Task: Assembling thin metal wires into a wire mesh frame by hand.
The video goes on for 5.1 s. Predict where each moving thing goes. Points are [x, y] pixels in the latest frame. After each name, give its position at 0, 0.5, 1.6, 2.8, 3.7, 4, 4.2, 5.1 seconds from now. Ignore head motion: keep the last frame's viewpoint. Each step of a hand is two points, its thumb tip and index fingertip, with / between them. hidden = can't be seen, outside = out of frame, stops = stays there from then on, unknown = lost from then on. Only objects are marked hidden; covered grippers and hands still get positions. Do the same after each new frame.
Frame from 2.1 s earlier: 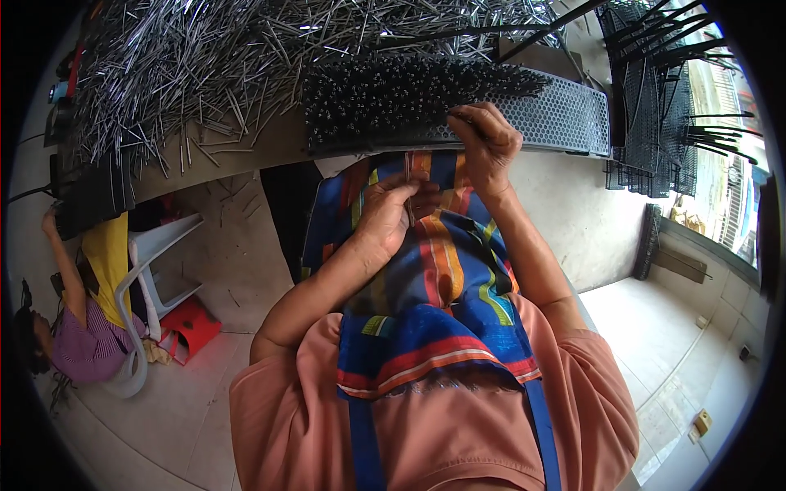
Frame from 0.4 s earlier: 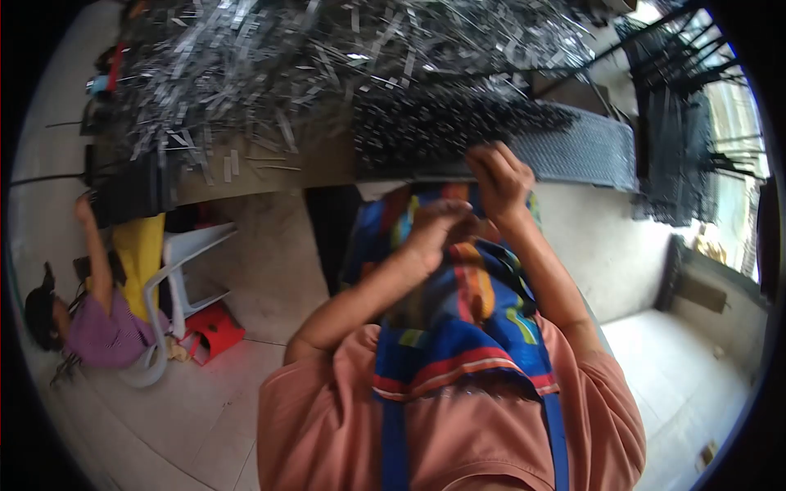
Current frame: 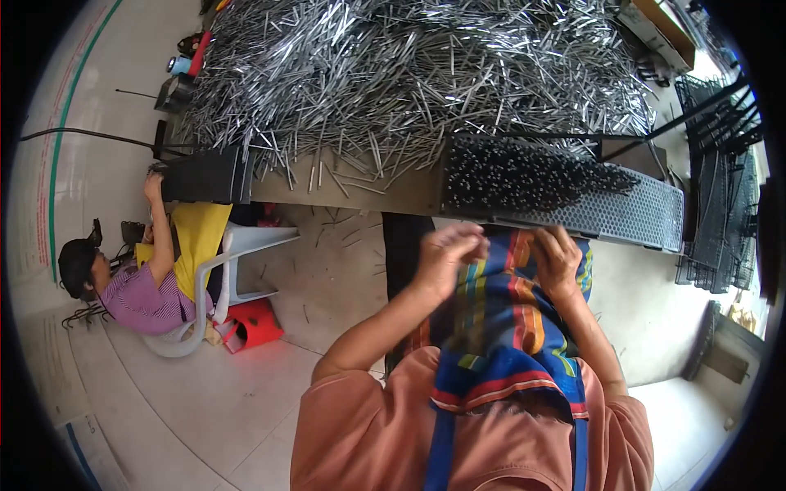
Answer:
bundle of thin metal wires: hidden hidden hidden [424, 28] [494, 51] [504, 76] [492, 71] [448, 126]
single thin metal wire: hidden hidden hidden hidden hidden [481, 169] [481, 169] [555, 194]
left hand: [473, 237]/[477, 230] [344, 157]/[349, 127] [342, 141]/[362, 114] [438, 15]/[434, 11] [524, 41]/[502, 21] [527, 48]/[518, 44] [490, 35]/[481, 38] [456, 87]/[460, 81]
right hand: [535, 243]/[538, 231] [516, 262]/[516, 255] [506, 265]/[505, 257] [529, 96]/[522, 88] [518, 60]/[515, 62] [513, 65]/[508, 70] [515, 71]/[504, 79] [576, 172]/[581, 158]

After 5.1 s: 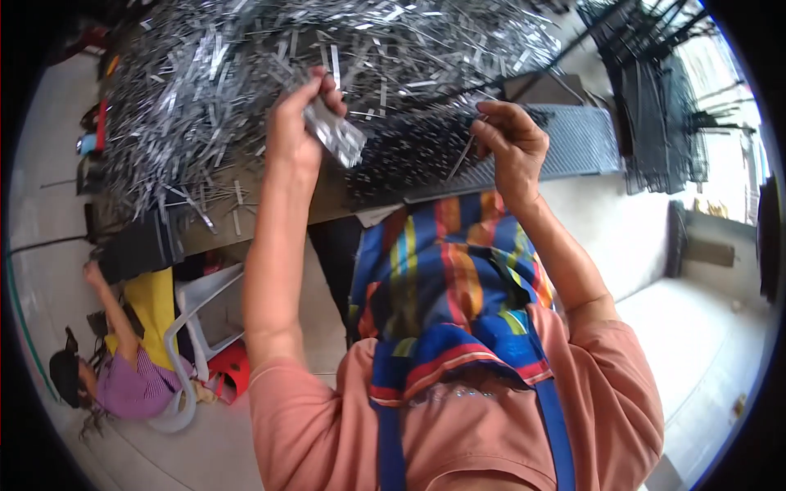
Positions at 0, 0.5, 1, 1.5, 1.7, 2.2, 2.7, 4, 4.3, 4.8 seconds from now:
bundle of thin metal wires: [329, 126] [441, 251] [437, 241] [444, 244] [443, 244] [445, 236] [443, 236] [431, 237] [433, 237] [446, 244]
left hand: [327, 86]/[330, 78] [457, 251]/[460, 231] [453, 253]/[457, 240] [463, 250]/[463, 233] [462, 248]/[464, 233] [462, 242]/[463, 231] [458, 240]/[459, 232] [448, 243]/[436, 215] [451, 239]/[441, 212] [459, 241]/[463, 229]
right hand: [474, 129]/[477, 113] [496, 172]/[500, 170] [459, 178]/[461, 171] [462, 232]/[460, 228] [463, 228]/[463, 230] [505, 169]/[506, 164] [493, 168]/[494, 162] [481, 171]/[481, 167] [466, 182]/[462, 172] [463, 218]/[464, 219]

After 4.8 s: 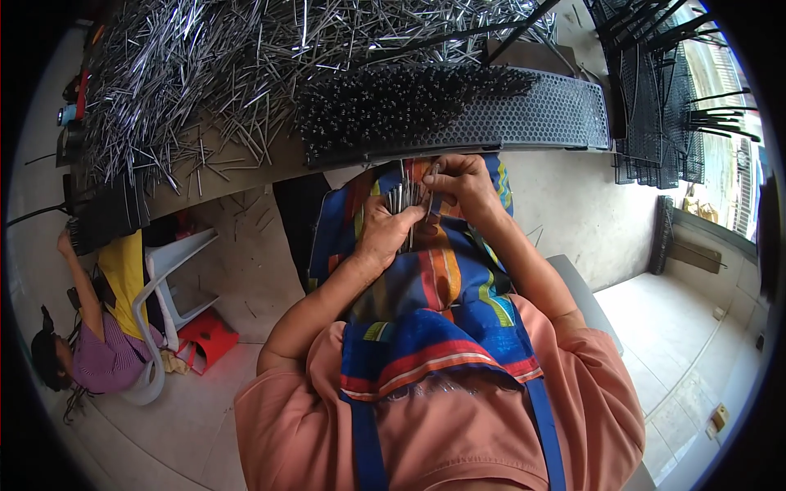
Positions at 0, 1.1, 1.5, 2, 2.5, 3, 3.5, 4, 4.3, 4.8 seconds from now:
black perforated mesh rack: [454, 110] [454, 110] [451, 110] [459, 122] [445, 150] [380, 137] stops
bundle of thin metal wires: [407, 206] [276, 176] [284, 107] [289, 131] [270, 168] [186, 180] [411, 221] [412, 202] [416, 197] [399, 192]
left hand: [421, 203]/[426, 191] [287, 164]/[286, 158] [298, 112]/[297, 107] [304, 124]/[302, 129] [286, 176]/[286, 180] [200, 163]/[201, 163] [427, 228]/[434, 209] [432, 212]/[439, 196] [434, 207]/[439, 193] [420, 198]/[418, 184]
right hand: [426, 178]/[428, 180] [444, 142]/[437, 124] [534, 148]/[545, 128] [591, 126]/[606, 131] [576, 125]/[589, 129] [531, 130]/[549, 140] [408, 186]/[385, 175] [439, 182]/[439, 187] [441, 182]/[440, 188] [468, 125]/[468, 121]

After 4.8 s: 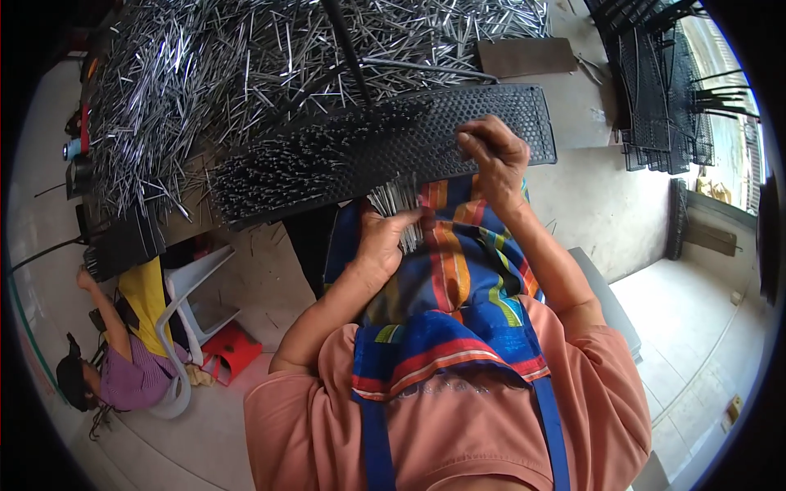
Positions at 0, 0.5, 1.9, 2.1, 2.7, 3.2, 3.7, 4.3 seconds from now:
bundle of thin metal wires: [399, 209] [379, 212] [379, 210] [378, 211] [382, 209] [392, 216] [393, 206] [394, 220]
left hand: [420, 214]/[417, 198] [399, 216]/[394, 198] [399, 208]/[398, 192] [394, 209]/[395, 195] [399, 206]/[398, 190] [411, 213]/[410, 192] [410, 203]/[408, 183] [410, 224]/[413, 213]
right hand: [461, 138]/[460, 134] [400, 141]/[397, 131] [396, 183]/[399, 185] [415, 135]/[416, 132] [395, 137]/[394, 128] [406, 196]/[411, 187] [409, 188]/[412, 176] [428, 130]/[431, 124]

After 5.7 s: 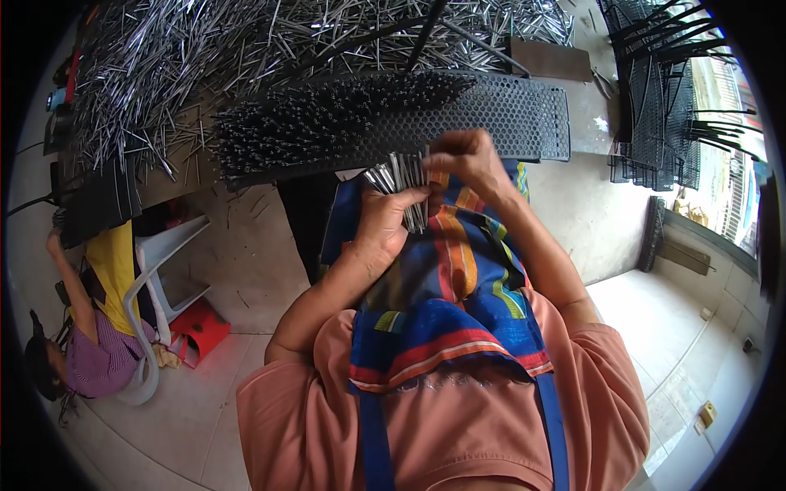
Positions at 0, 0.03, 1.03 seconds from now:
bundle of thin metal wires: [404, 185] [405, 186] [388, 190]
left hand: [424, 187]/[423, 170] [425, 188]/[425, 170] [409, 191]/[408, 181]
right hand: [438, 144]/[439, 141] [433, 157]/[435, 156] [413, 112]/[410, 103]

